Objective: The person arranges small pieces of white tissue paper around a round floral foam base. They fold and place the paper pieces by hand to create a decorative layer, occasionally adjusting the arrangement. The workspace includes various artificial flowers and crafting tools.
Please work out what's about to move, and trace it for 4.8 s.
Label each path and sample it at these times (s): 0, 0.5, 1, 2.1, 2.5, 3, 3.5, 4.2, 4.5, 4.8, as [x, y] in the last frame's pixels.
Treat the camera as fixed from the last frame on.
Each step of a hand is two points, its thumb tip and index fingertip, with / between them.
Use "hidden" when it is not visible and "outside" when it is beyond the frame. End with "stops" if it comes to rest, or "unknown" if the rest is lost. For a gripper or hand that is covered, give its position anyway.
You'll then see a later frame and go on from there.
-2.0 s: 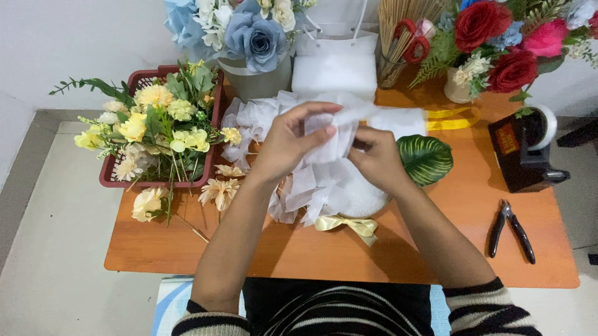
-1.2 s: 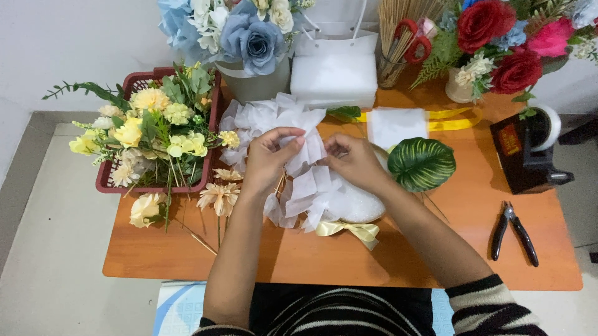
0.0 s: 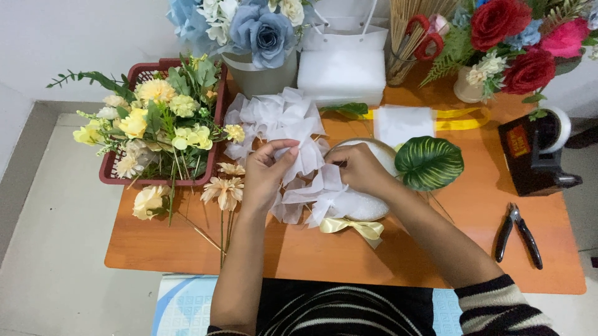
white tissue paper pick: [304, 159] [309, 159] [309, 164] [313, 169] [313, 171] [309, 169] [310, 161] [309, 166] [311, 165] [314, 164]
left hand: [299, 151]/[297, 144] [300, 151]/[299, 143] [299, 157]/[299, 150] [319, 168]/[313, 165] [322, 173]/[315, 165] [307, 170]/[308, 157] [306, 175]/[308, 159] [300, 184]/[291, 171] [313, 184]/[293, 158] [310, 180]/[296, 156]
right hand: [324, 173]/[322, 170] [323, 174]/[323, 170] [321, 180]/[322, 171] [337, 182]/[325, 171] [330, 182]/[326, 175] [324, 155]/[320, 150] [322, 156]/[317, 143] [324, 165]/[318, 166] [329, 164]/[325, 168] [337, 164]/[330, 168]

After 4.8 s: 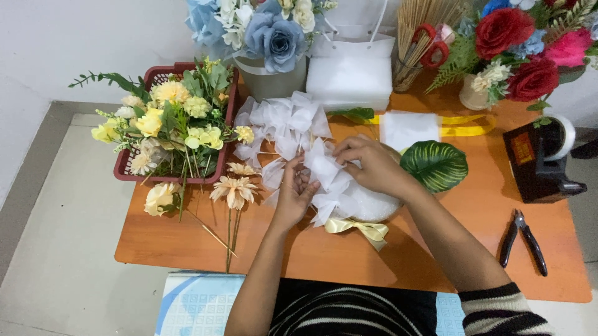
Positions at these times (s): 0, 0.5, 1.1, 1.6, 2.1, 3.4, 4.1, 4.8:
white tissue paper pick: hidden [284, 141] [284, 141] [285, 137] [276, 140] [381, 136] [389, 144] [378, 156]
left hand: [316, 180]/[303, 156] [276, 156]/[285, 142] [290, 159]/[285, 147] [289, 143]/[290, 146] [266, 139]/[263, 135] [339, 131]/[366, 133] [361, 146]/[373, 143] [349, 155]/[366, 150]
right hand: [343, 164]/[335, 167] [351, 158]/[341, 150] [352, 159]/[343, 149] [352, 156]/[344, 148] [352, 157]/[345, 147] [376, 135]/[386, 112] [393, 138]/[393, 143] [401, 147]/[395, 144]

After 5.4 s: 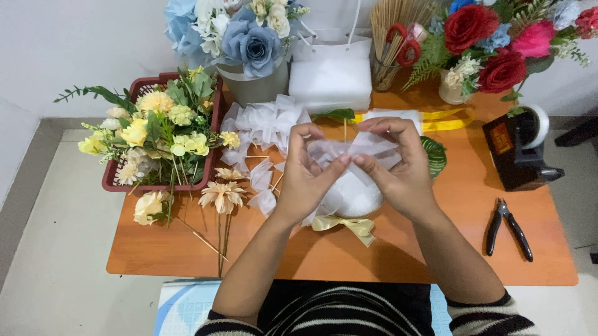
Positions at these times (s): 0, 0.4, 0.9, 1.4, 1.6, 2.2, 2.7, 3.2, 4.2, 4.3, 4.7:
white tissue paper pick: [351, 153] [355, 154] [352, 152] [344, 126] [338, 119] [322, 110] [319, 107] [320, 112] [320, 109] [321, 105] [315, 109]
left hand: [343, 157]/[319, 132] [355, 167]/[350, 151] [343, 150]/[326, 146] [328, 126]/[316, 111] [327, 123]/[309, 101] [312, 116]/[301, 99] [312, 111]/[304, 96] [313, 116]/[306, 103] [317, 116]/[309, 103] [318, 111]/[310, 99] [311, 113]/[302, 102]
right hand: [354, 154]/[375, 132] [361, 154]/[373, 128] [360, 146]/[377, 125] [338, 147]/[340, 141] [331, 145]/[329, 139] [326, 144]/[325, 145] [325, 141]/[326, 145] [323, 146]/[326, 151] [325, 145]/[328, 154] [323, 140]/[327, 151] [323, 141]/[324, 146]

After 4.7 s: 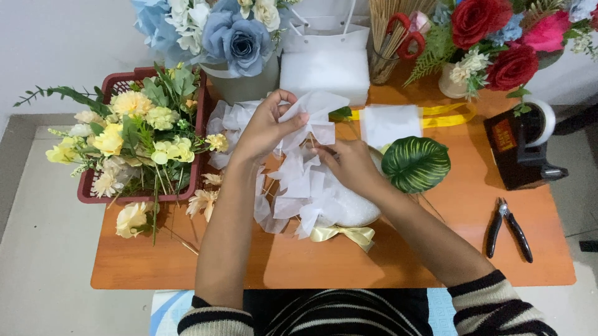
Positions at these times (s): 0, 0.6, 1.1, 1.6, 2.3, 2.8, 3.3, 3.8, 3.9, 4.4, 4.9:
white tissue paper pick: [313, 118] [310, 135] [311, 139] [315, 147] [313, 151] stops
left hand: [307, 116]/[296, 103] [306, 131]/[297, 120] [306, 136]/[297, 126] [311, 149]/[304, 139] [316, 157]/[308, 146] [314, 153]/[304, 144] [299, 148]/[299, 142] [282, 166]/[299, 171] [282, 164]/[303, 168] [277, 178]/[279, 202] [278, 176]/[295, 170]
right hand: [320, 147]/[321, 151] [319, 162]/[320, 160] [320, 161]/[320, 159] [323, 167]/[329, 165] [320, 164]/[328, 166] [319, 166]/[321, 149] [332, 144]/[336, 133] [304, 180]/[300, 149] [303, 183]/[299, 147] [322, 182]/[314, 176] [324, 165]/[325, 174]

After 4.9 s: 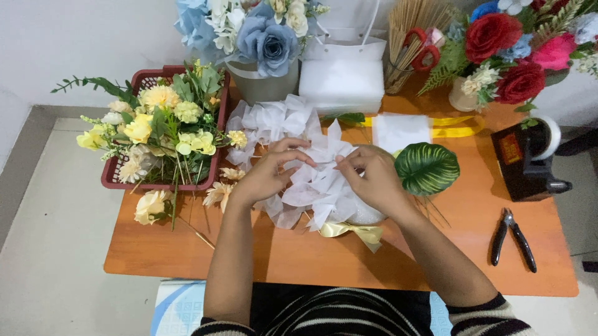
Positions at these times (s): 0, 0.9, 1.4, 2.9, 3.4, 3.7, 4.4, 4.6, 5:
left hand: [297, 170]/[314, 165] [312, 171]/[302, 148] [315, 170]/[311, 134] [311, 162]/[299, 145] [341, 196]/[324, 169] [326, 179]/[322, 164] [297, 173]/[300, 170] [302, 167]/[306, 171] [285, 147]/[280, 137]
right hand: [340, 162]/[340, 171] [337, 166]/[343, 173] [338, 175]/[328, 168] [349, 156]/[347, 139] [344, 156]/[337, 143] [323, 152]/[319, 151] [326, 209]/[336, 174] [329, 205]/[327, 182] [359, 168]/[359, 163]

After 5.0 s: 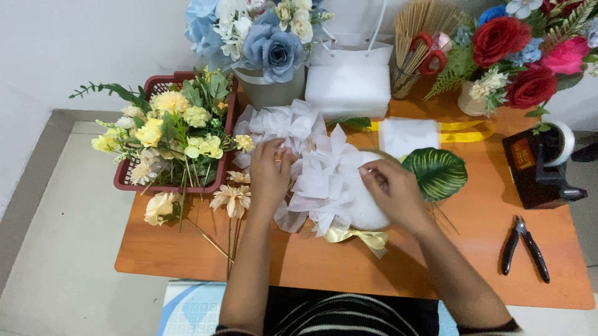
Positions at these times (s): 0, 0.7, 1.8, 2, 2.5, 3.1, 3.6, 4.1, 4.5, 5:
round foam base in pot with leaf and bow: [366, 190] [366, 190] [366, 190] [366, 190] [370, 198] [397, 213] [391, 214] [388, 209] stops
white tissue paper pick: [335, 151] [335, 151] [335, 151] [335, 151] [328, 161] [340, 204] hidden hidden hidden hidden
white tissue paper pick: [285, 138] [286, 99] [355, 176] [362, 169] [369, 163] [370, 183] [374, 184] [355, 186] [344, 191] [341, 192]
left hand: [288, 151]/[283, 141] [284, 106]/[279, 108] [375, 177]/[373, 153] [319, 126]/[302, 103] [303, 143]/[323, 144] [345, 220]/[324, 199] [361, 203]/[350, 188] [348, 212]/[347, 210] stops
right hand: [362, 173]/[362, 168] [359, 179]/[357, 176] [362, 184]/[361, 185] [366, 185]/[367, 184] [370, 173]/[374, 174] [374, 198]/[375, 198] [384, 190]/[386, 186] [370, 190]/[370, 191] [352, 195]/[356, 191] [349, 192]/[352, 190]

